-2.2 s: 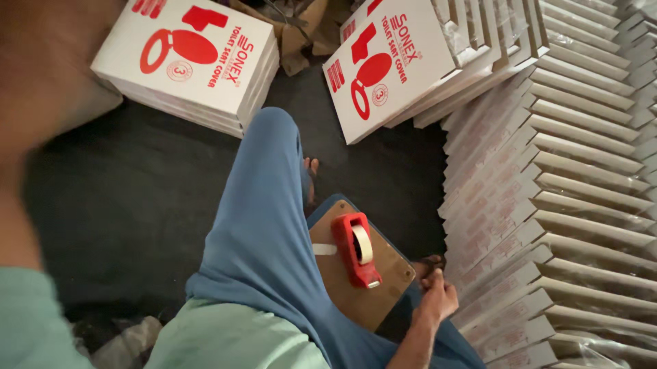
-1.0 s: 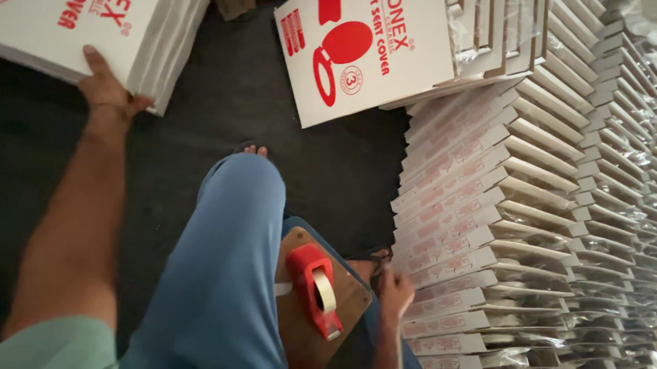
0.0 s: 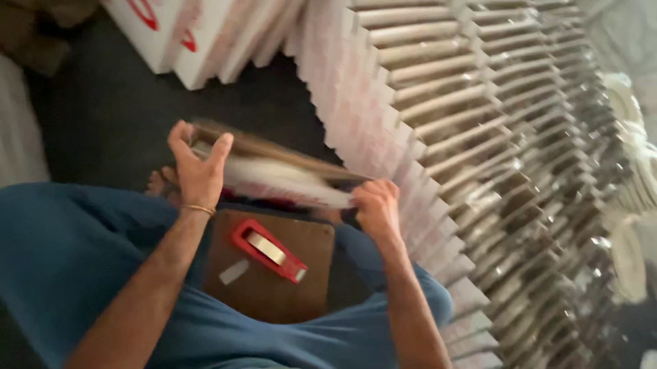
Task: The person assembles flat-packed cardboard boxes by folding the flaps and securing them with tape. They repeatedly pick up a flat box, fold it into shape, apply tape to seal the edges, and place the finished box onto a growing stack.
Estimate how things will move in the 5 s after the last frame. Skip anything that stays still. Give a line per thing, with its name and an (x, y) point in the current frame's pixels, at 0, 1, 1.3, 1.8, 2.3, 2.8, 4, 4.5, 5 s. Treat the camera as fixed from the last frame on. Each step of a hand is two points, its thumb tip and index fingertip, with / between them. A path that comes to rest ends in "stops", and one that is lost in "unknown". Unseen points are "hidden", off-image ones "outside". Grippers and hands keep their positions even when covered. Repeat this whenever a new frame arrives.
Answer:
left hand: (216, 135)/(174, 118) (204, 154)/(190, 137) (208, 156)/(200, 139) (216, 155)/(207, 140) (215, 140)/(191, 126) (213, 146)/(207, 120) (214, 134)/(211, 137) (215, 133)/(211, 137) (231, 148)/(216, 119)
right hand: (354, 202)/(354, 200) (374, 187)/(377, 186) (376, 192)/(384, 183) (370, 187)/(360, 180) (370, 181)/(377, 174) (361, 175)/(368, 159) (380, 175)/(379, 178) (367, 181)/(372, 182) (358, 171)/(359, 164)

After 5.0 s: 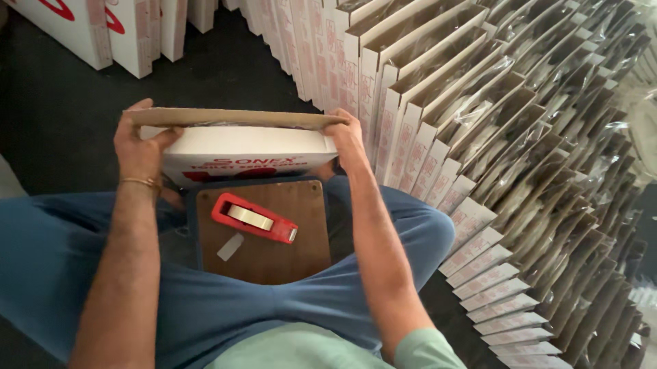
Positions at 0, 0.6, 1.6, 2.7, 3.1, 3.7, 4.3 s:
white Sonex toilet seat cover box: (246, 147) (247, 146) (245, 141) (236, 137) (238, 136) stops
left hand: (178, 130)/(153, 103) (165, 117)/(168, 122) (258, 154)/(267, 114) (275, 128)/(281, 98) (274, 129)/(281, 95) (268, 128)/(290, 107) (240, 147)/(253, 124)
right hand: (325, 128)/(325, 121) (358, 114)/(346, 137) (294, 147)/(283, 107) (297, 227)/(304, 230) (298, 173)/(302, 173) (292, 144)/(301, 147) (283, 225)/(288, 226)

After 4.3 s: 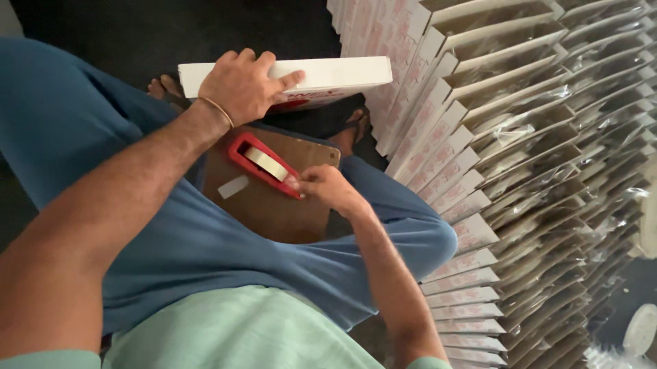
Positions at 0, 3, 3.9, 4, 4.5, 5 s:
white Sonex toilet seat cover box: (287, 82) outside outside outside outside outside
left hand: (282, 94)/(302, 74) outside outside outside outside (29, 23)/outside
right hand: (300, 187)/(303, 190) (377, 173)/(374, 183) (325, 148)/(329, 162) (314, 125)/(320, 138) outside (282, 34)/(284, 27)

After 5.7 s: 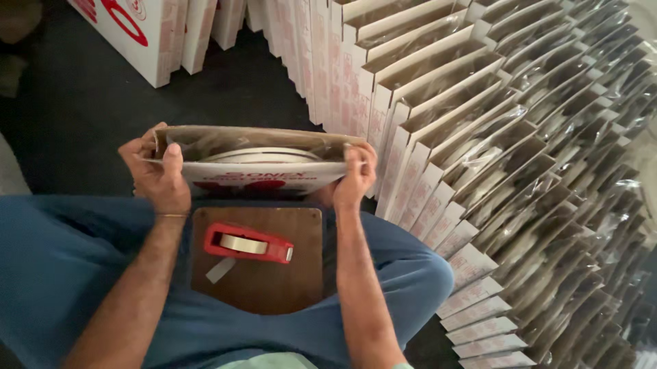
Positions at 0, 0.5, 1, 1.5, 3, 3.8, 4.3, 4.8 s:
white Sonex toilet seat cover box: (259, 166) (263, 149) (266, 156) (247, 147) (265, 150) (262, 154) (257, 141) (243, 127)
left hand: (175, 147)/(153, 140) (181, 113)/(170, 96) (235, 130)/(205, 116) (275, 175)/(280, 128) (257, 145)/(273, 132) (246, 174)/(271, 148) (267, 145)/(293, 130) (258, 131)/(282, 110)
right hand: (350, 153)/(352, 152) (346, 140)/(359, 124) (364, 116)/(356, 134) (300, 172)/(297, 125) (274, 149)/(284, 134) (300, 175)/(296, 140) (301, 189)/(299, 172) (289, 238)/(298, 236)

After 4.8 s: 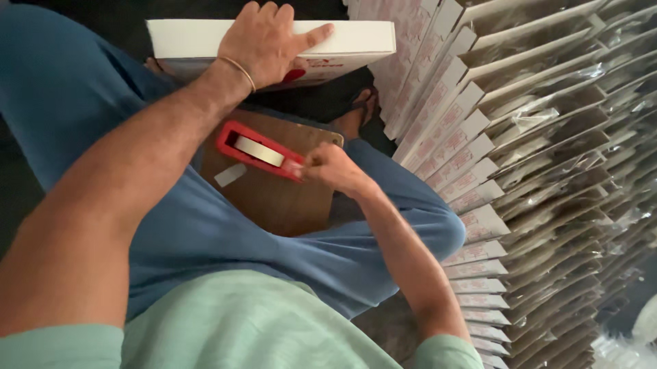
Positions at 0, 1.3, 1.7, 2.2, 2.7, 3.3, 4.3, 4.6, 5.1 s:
white Sonex toilet seat cover box: (272, 47) (279, 42) (280, 30) (284, 25) (273, 19) (279, 14) outside outside outside
left hand: (299, 44)/(332, 26) (312, 61)/(332, 8) (245, 40)/outside (244, 35)/(260, 1) (247, 34)/(264, 1) (257, 46)/outside outside outside outside
right hand: (303, 174)/(313, 175) (350, 57)/(358, 20) (309, 156)/(306, 151) (330, 175)/(337, 177) (291, 63)/(291, 66) (278, 47)/(295, 55) (383, 131)/(380, 143) (370, 135)/(368, 148) (362, 135)/(362, 147)

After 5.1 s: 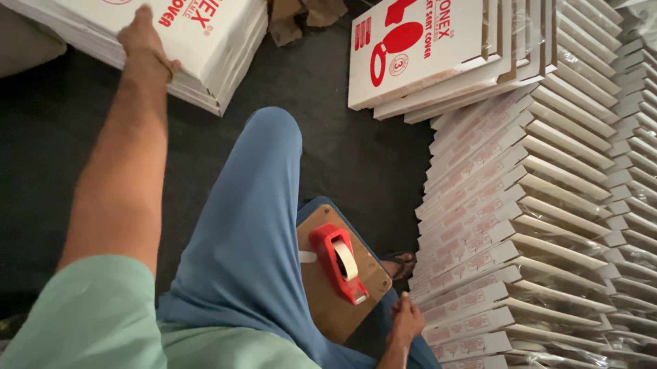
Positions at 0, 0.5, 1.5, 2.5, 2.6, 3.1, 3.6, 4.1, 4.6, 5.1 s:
white Sonex toilet seat cover box: (159, 26) (164, 23) (227, 15) hidden hidden hidden hidden hidden hidden hidden
white Sonex toilet seat cover box: (419, 46) (419, 46) (419, 46) (395, 199) (397, 206) (394, 202) (401, 200) (390, 217) (415, 201) (400, 201)
left hand: (156, 8)/(134, 31) (211, 42)/(226, 13) (387, 169)/(387, 160) (371, 138)/(361, 120) (373, 145)/(367, 128) (385, 149)/(379, 139) (398, 163)/(391, 151) (385, 228)/(374, 211) (406, 153)/(402, 141) (393, 138)/(385, 128)
right hand: (408, 290)/(401, 299) (400, 290)/(393, 301) (441, 93)/(462, 82) (463, 258)/(483, 262) (469, 258)/(481, 272) (465, 249)/(462, 247) (442, 226)/(439, 229) (406, 244)/(397, 222) (469, 249)/(479, 250) (464, 261)/(464, 247)

